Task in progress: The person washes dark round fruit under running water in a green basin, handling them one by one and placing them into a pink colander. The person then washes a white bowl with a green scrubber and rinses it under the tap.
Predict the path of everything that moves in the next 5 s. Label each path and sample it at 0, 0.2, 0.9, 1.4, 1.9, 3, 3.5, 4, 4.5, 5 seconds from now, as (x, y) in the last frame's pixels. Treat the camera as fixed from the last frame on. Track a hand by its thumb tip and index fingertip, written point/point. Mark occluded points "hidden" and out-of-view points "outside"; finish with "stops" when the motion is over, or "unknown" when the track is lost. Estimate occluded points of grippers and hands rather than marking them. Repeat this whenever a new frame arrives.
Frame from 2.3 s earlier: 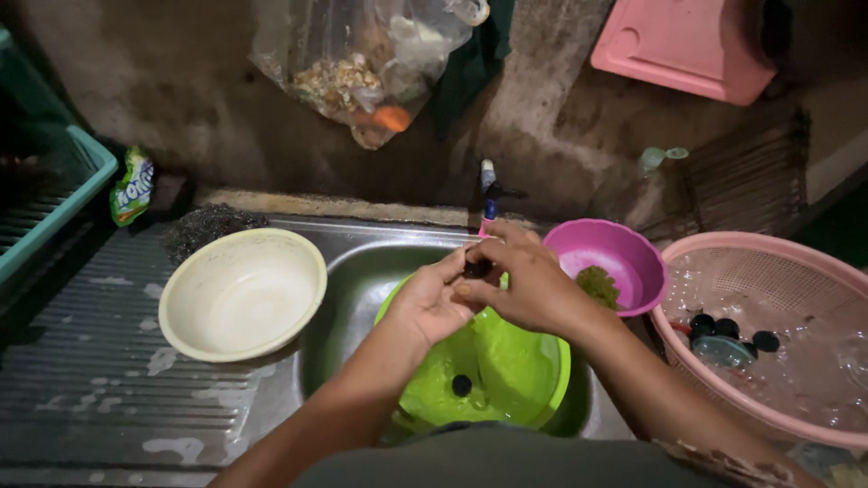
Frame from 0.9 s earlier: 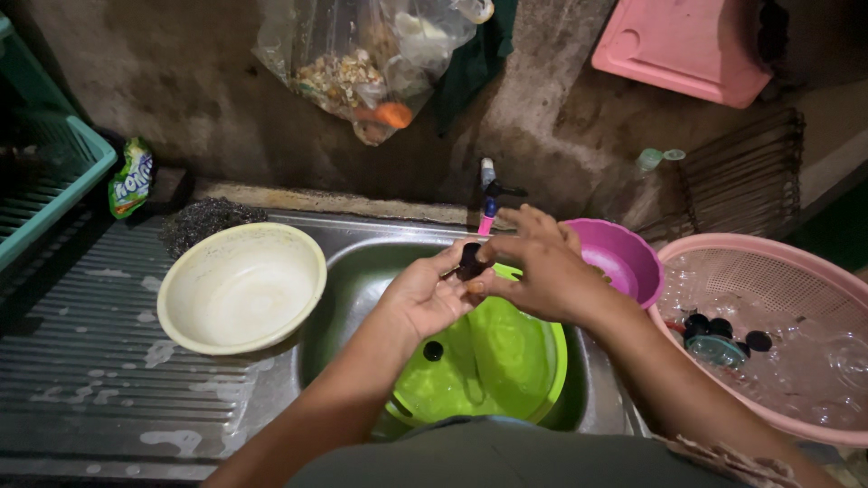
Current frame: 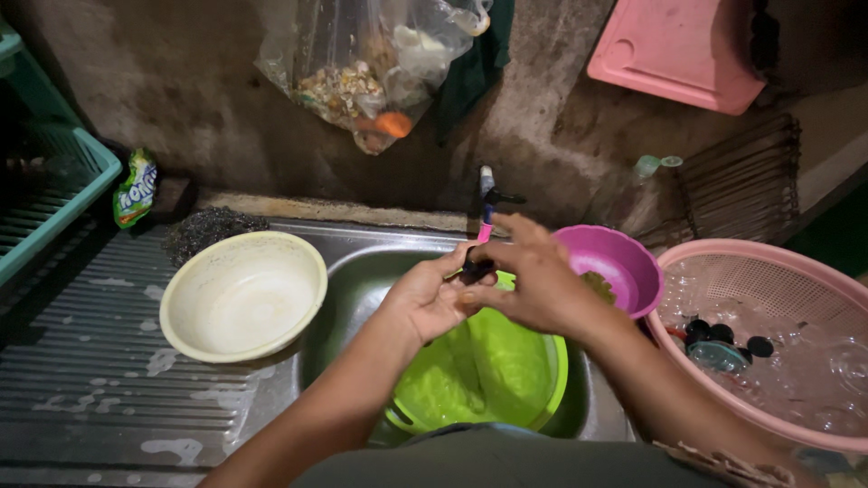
small black round cap: (475, 268) (469, 271) (490, 340) (470, 328) (471, 262) (463, 267) (489, 285) (508, 298) (576, 291) (820, 333)
left hand: (458, 247)/(475, 250) (455, 254)/(471, 253) (431, 292)/(432, 304) (421, 300)/(423, 310) (448, 255)/(467, 250) (444, 257)/(461, 261) (476, 265)/(486, 284) (494, 277)/(494, 302) (548, 282)/(552, 300) (797, 315)/(793, 327)
right hand: (471, 306)/(473, 258) (469, 310)/(471, 271) (480, 318)/(490, 343) (461, 339)/(467, 330) (456, 275)/(465, 259) (460, 298)/(463, 263) (499, 284)/(506, 272) (511, 305)/(509, 292) (579, 310)/(575, 279) (821, 345)/(818, 329)

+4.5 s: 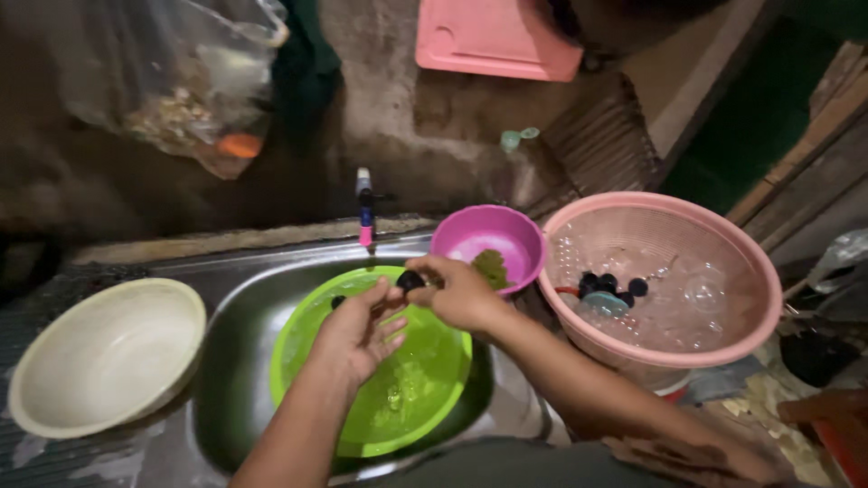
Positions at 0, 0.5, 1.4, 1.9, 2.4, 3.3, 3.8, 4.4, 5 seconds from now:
small black round cap: (410, 282) (625, 264) hidden hidden hidden hidden hidden hidden hidden
small black round cap: (338, 302) (338, 302) (338, 302) (338, 302) (338, 302) hidden hidden (352, 341) (328, 277)
left hand: (384, 280)/(396, 295) (601, 254)/(608, 264) (559, 260)/(566, 267) (327, 310)/(340, 314) (265, 323)/(279, 327) (277, 331)/(293, 335) (291, 330)/(307, 340) (310, 323)/(323, 332) (303, 277)/(314, 265)
right hand: (413, 299)/(409, 270) (626, 275)/(625, 261) (589, 278)/(582, 266) (371, 336)/(374, 323) (330, 353)/(332, 326) (346, 348)/(335, 329) (379, 416)/(381, 411) (340, 326)/(348, 347) (341, 278)/(311, 271)

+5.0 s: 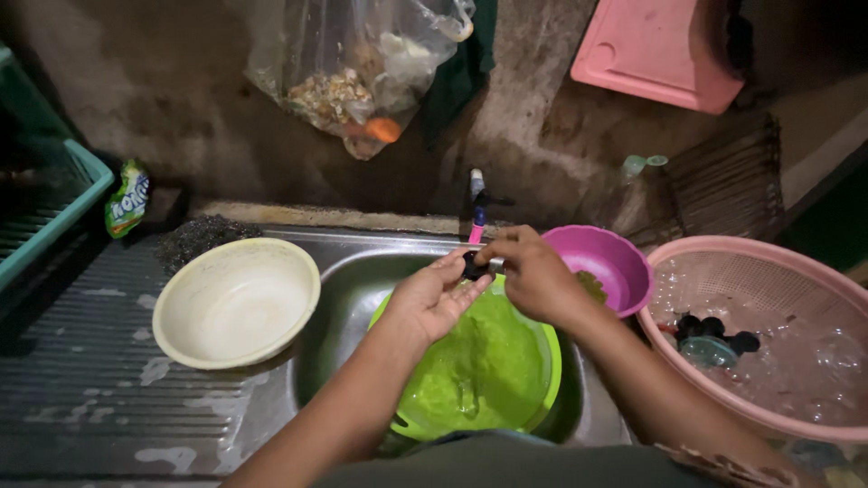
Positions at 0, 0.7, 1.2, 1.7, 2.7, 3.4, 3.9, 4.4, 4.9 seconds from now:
small black round cap: (473, 266) (474, 272) (473, 272) (480, 273) (473, 281) stops
right hand: (511, 272)/(483, 259) (510, 284)/(473, 267) (516, 287)/(479, 270) (512, 287)/(480, 268) (515, 294)/(479, 281) (512, 300)/(477, 279) (514, 302)/(482, 284) (504, 301)/(473, 276) (502, 304)/(478, 281)

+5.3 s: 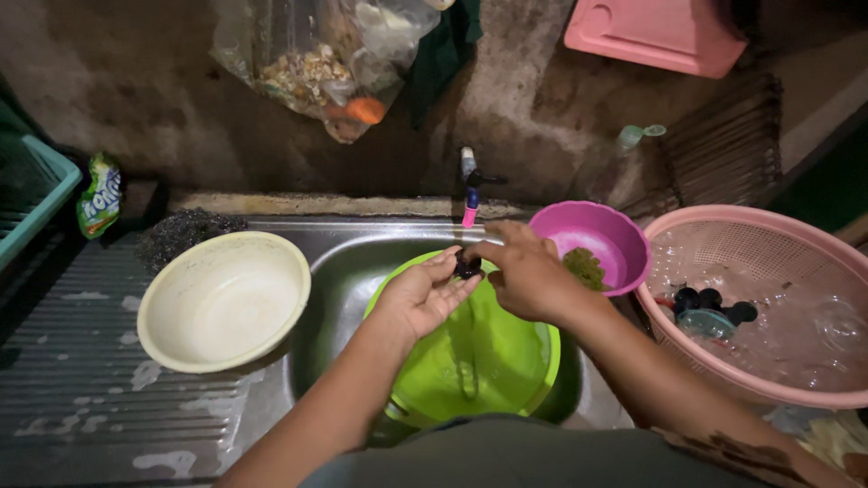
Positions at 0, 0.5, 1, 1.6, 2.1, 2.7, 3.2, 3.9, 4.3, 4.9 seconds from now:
small black round cap: (467, 263) (462, 281) (466, 266) (471, 244) (462, 246) (462, 250) (456, 248) (499, 242) (505, 240) (514, 254)
left hand: (448, 260)/(458, 249) (441, 277)/(450, 289) (425, 299)/(426, 306) (447, 244)/(460, 234) (447, 248)/(456, 226) (442, 241)/(456, 222) (441, 242)/(453, 226) (475, 221)/(494, 226) (474, 224)/(493, 230) (484, 240)/(503, 247)
right hand: (494, 285)/(471, 263) (469, 269)/(463, 281) (483, 385)/(485, 374) (461, 260)/(481, 229) (460, 275)/(469, 253) (452, 288)/(454, 243) (447, 301)/(450, 250) (491, 287)/(496, 238) (511, 293)/(512, 240) (521, 295)/(526, 251)

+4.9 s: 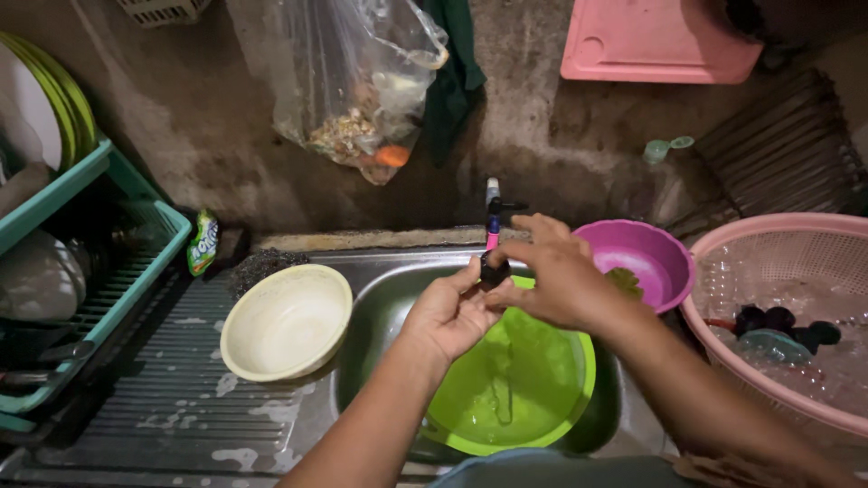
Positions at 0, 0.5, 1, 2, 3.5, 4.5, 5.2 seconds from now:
small black round cap: (494, 268) (497, 270) (496, 275) (512, 346) (498, 317) hidden (457, 275)
left hand: (472, 258)/(491, 263) (478, 262)/(496, 270) (474, 268)/(492, 273) (454, 303)/(463, 308) (457, 306)/(462, 311) (452, 307)/(448, 314) (436, 270)/(456, 268)
right hand: (491, 303)/(496, 264) (496, 315)/(495, 273) (499, 310)/(499, 273) (511, 356)/(509, 347) (493, 331)/(492, 311) (545, 377)/(544, 373) (451, 290)/(459, 266)

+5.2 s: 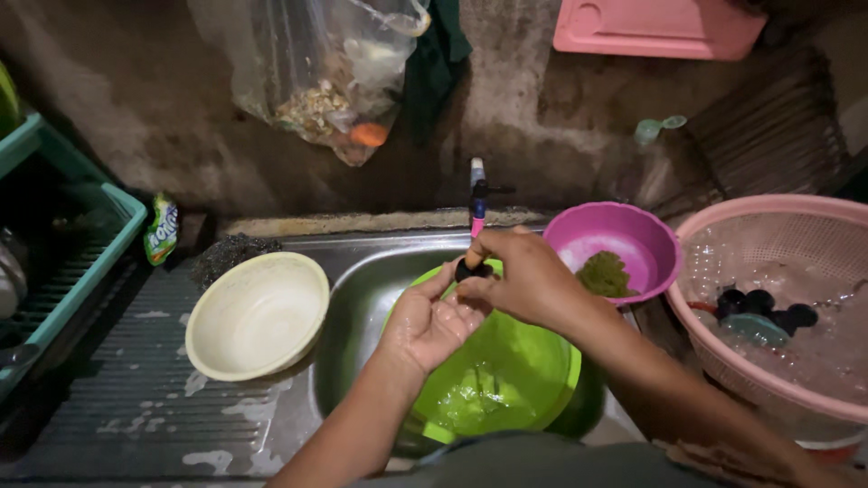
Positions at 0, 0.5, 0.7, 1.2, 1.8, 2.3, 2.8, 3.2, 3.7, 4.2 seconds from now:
small black round cap: (471, 272) (482, 269) (481, 271) (483, 276) (497, 280) (487, 276) (484, 273) (482, 268) (488, 278) hidden
left hand: (446, 265)/(468, 264) (461, 267)/(482, 257) (463, 264)/(485, 257) (466, 268)/(484, 267) (475, 273)/(495, 273) (475, 263)/(494, 260) (468, 262)/(489, 263) (462, 259)/(482, 262) (467, 271)/(486, 267) (452, 306)/(460, 310)
right hand: (467, 290)/(476, 264) (486, 302)/(489, 269) (480, 311)/(480, 273) (484, 310)/(488, 281) (486, 312)/(493, 277) (479, 318)/(484, 277) (483, 321)/(483, 276) (479, 324)/(480, 272) (488, 319)/(495, 283) (490, 330)/(511, 340)

